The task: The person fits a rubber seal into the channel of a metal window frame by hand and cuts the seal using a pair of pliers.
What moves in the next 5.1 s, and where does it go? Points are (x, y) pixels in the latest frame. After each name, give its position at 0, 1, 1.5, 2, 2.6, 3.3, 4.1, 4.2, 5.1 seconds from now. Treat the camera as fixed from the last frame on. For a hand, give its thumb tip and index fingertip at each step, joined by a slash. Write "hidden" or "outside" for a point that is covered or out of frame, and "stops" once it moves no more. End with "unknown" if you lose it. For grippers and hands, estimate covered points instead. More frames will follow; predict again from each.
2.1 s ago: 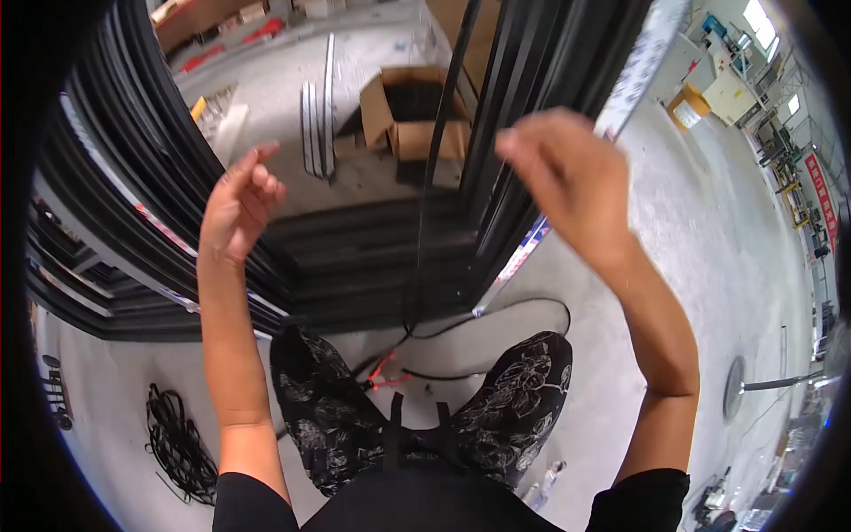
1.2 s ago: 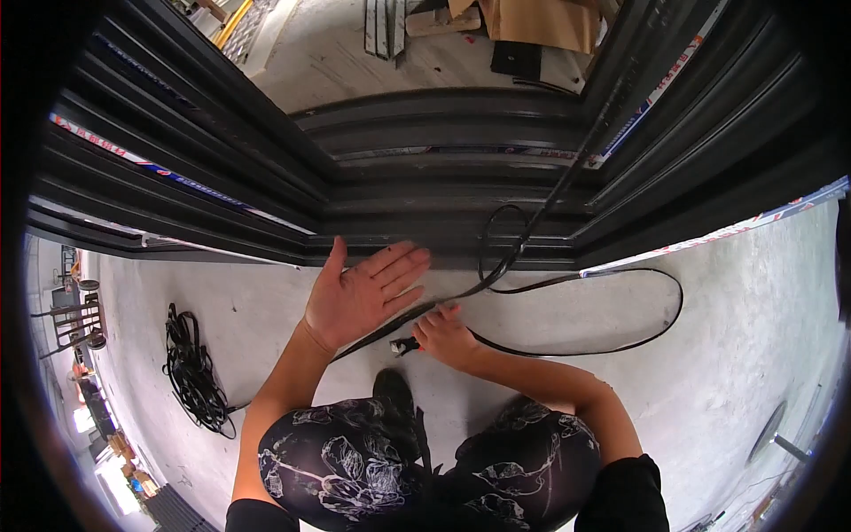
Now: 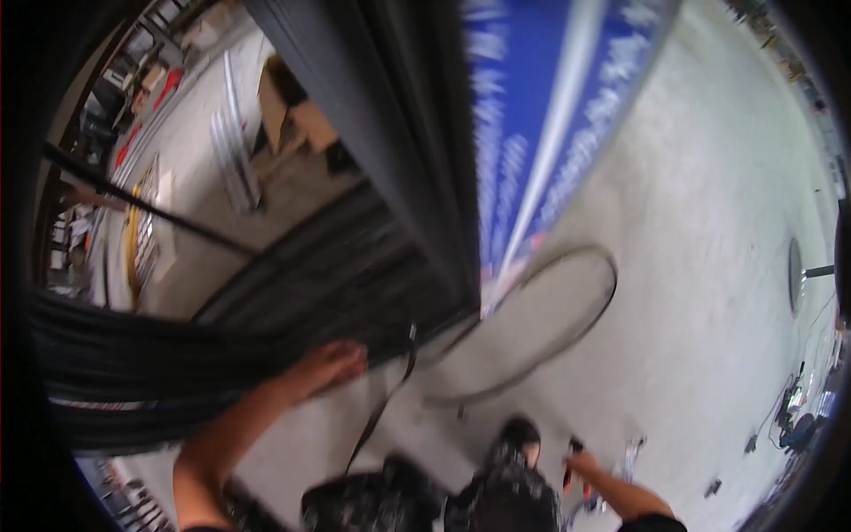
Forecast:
orange-handled cutting pliers: (576, 465) outside hidden hidden hidden hidden hidden hidden hidden
right hand: (564, 465)/(573, 464) outside outside unknown

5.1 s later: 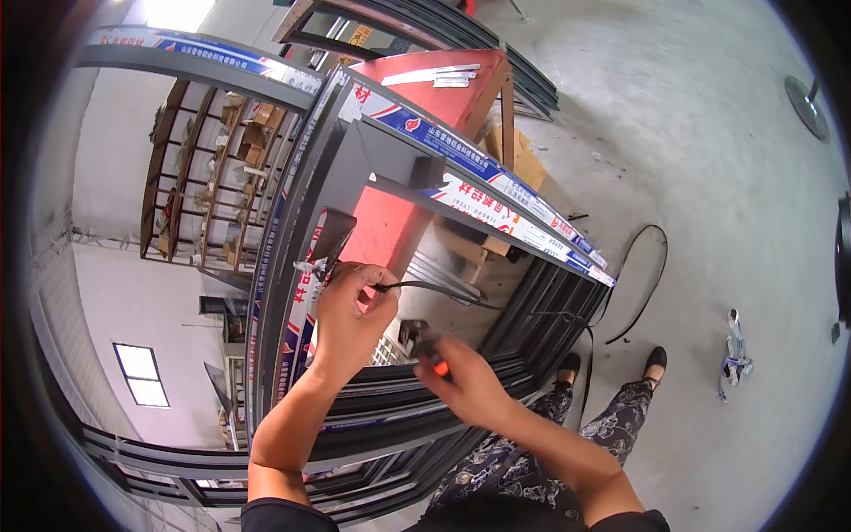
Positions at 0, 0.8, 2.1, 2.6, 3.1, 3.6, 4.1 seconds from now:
orange-handled cutting pliers: (427, 351) (424, 299) (514, 396) (467, 363) (410, 294) (413, 291) (413, 285)
black rubber seal strip: (445, 291) (445, 278) (463, 274) stops
left hand: (389, 293)/(387, 282) (390, 281)/(390, 277) (390, 265)/(390, 263) (389, 265)/(389, 263) (386, 266)/(385, 261) (386, 261)/(385, 264) (385, 259)/(386, 259)
right hand: (420, 370)/(428, 353) (429, 314)/(428, 281) (515, 382)/(480, 367) (450, 374)/(454, 350) (396, 306)/(406, 274) (404, 300)/(417, 269) (415, 298)/(418, 266)

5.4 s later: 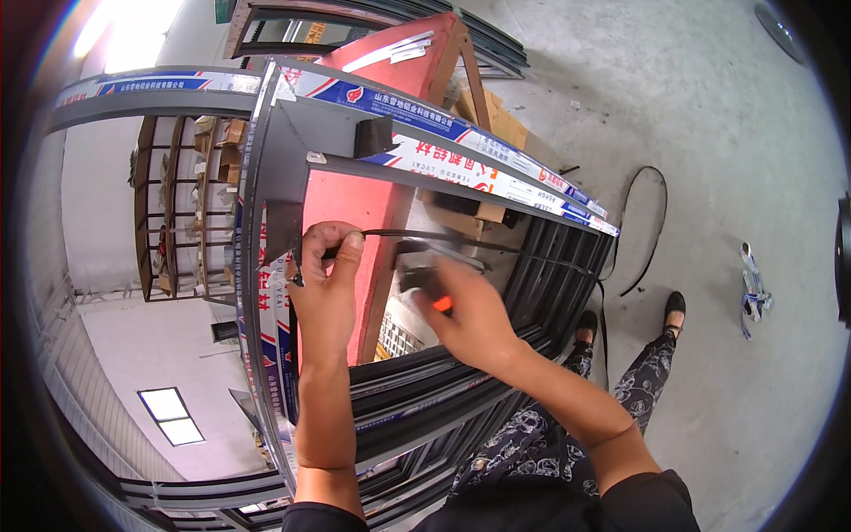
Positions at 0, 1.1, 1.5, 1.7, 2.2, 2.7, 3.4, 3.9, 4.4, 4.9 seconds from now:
orange-handled cutting pliers: (428, 283) (444, 246) (385, 213) (389, 206) (375, 201) (384, 201) (385, 202) (397, 191) (402, 194) (447, 217)
black rubber seal strip: (439, 238) (378, 215) (336, 170) (340, 170) (330, 174) (339, 181) (342, 191) (346, 177) (365, 196) (381, 191)
left hand: (355, 235)/(355, 236) (361, 287)/(336, 263) (291, 257)/(299, 233) (290, 243)/(301, 226) (291, 219)/(296, 204) (297, 202)/(303, 189) (310, 174)/(310, 166) (328, 181)/(350, 178) (321, 178)/(334, 179) (322, 174)/(340, 184)
right hand: (427, 309)/(427, 269) (414, 268)/(420, 252) (388, 235)/(393, 211) (386, 232)/(394, 209) (375, 234)/(375, 200) (376, 236)/(373, 195) (380, 236)/(377, 204) (387, 218)/(397, 190) (397, 224)/(403, 188) (439, 234)/(442, 185)

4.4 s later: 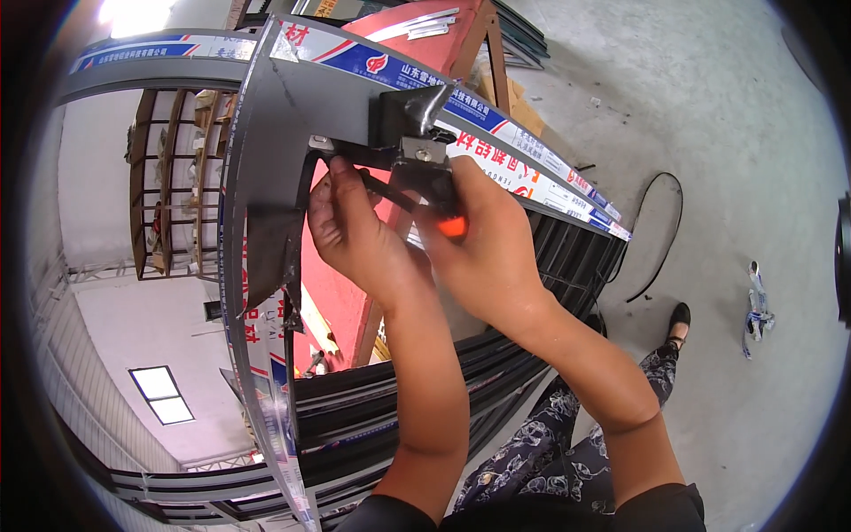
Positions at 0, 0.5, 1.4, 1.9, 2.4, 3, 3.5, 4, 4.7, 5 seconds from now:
orange-handled cutting pliers: (433, 192) (490, 226) (530, 334) (522, 343) (527, 344) (530, 354) (526, 358) (534, 359) (546, 359) (555, 361)
black rubber seal strip: (386, 190) (405, 185) (455, 198) (467, 201) (471, 199) (477, 206) (480, 204) (493, 210) (507, 211) (527, 219)
left hand: (331, 165)/(347, 167) (332, 159)/(354, 172) (345, 161)/(358, 153) (356, 156)/(365, 152) (300, 148)/(311, 128) (362, 161)/(377, 152) (382, 158)/(389, 156) (394, 161)/(402, 153) (448, 179)/(443, 172) (466, 183)/(462, 175)
right hand: (425, 228)/(435, 184) (476, 244)/(489, 187) (517, 343)/(532, 318) (511, 355)/(526, 328) (514, 353)/(531, 330) (521, 365)/(535, 343) (518, 368)/(532, 350) (525, 368)/(540, 348) (535, 369)/(550, 351) (546, 370)/(559, 354)

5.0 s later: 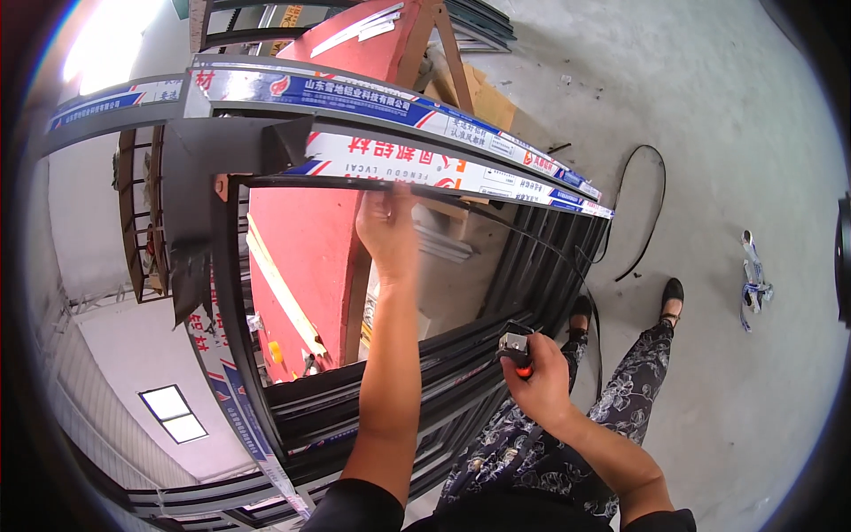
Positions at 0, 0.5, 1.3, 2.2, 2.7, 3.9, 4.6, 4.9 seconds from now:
orange-handled cutting pliers: (517, 354) (529, 349) (555, 325) (561, 328) (664, 347) (624, 355) (697, 140) (689, 206)
black rubber seal strip: (472, 210) (499, 211) (520, 214) (528, 215) (532, 233) (569, 342) (608, 233) (604, 232)
left hand: (404, 181)/(401, 173) (434, 189)/(430, 183) (452, 197)/(448, 196) (289, 194)/(307, 176) (512, 225)/(511, 227) (590, 360)/(592, 355) (522, 260)/(523, 257) (586, 255)/(588, 252)
right hand: (509, 364)/(520, 346) (517, 362)/(530, 347) (539, 346)/(551, 333) (544, 348)/(555, 334) (640, 355)/(643, 349) (629, 367)/(630, 354) (688, 142)/(693, 136) (690, 210)/(694, 201)

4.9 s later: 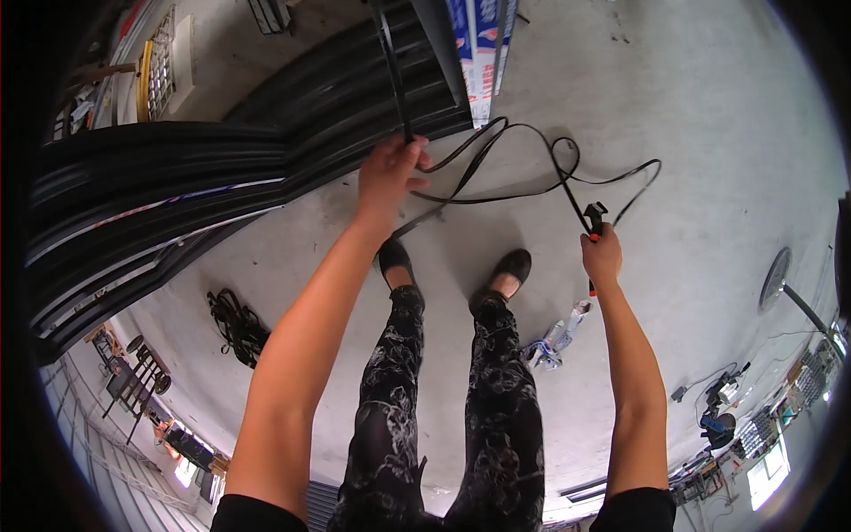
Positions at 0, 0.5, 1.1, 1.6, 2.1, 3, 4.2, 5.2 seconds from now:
orange-handled cutting pliers: (594, 237) (536, 218) (531, 204) stops
black rubber seal strip: (472, 141) (504, 113) (433, 107) (391, 168) (468, 170) (417, 95) outside hidden
left hand: (414, 144)/(421, 143) (460, 110)/(463, 114) (397, 23)/(395, 16) unknown
right hand: (585, 237)/(597, 235) (527, 221)/(532, 211) (475, 192)/(479, 177) (408, 219)/(408, 207) (392, 236)/(390, 226) (479, 141)/(473, 125) outside unknown

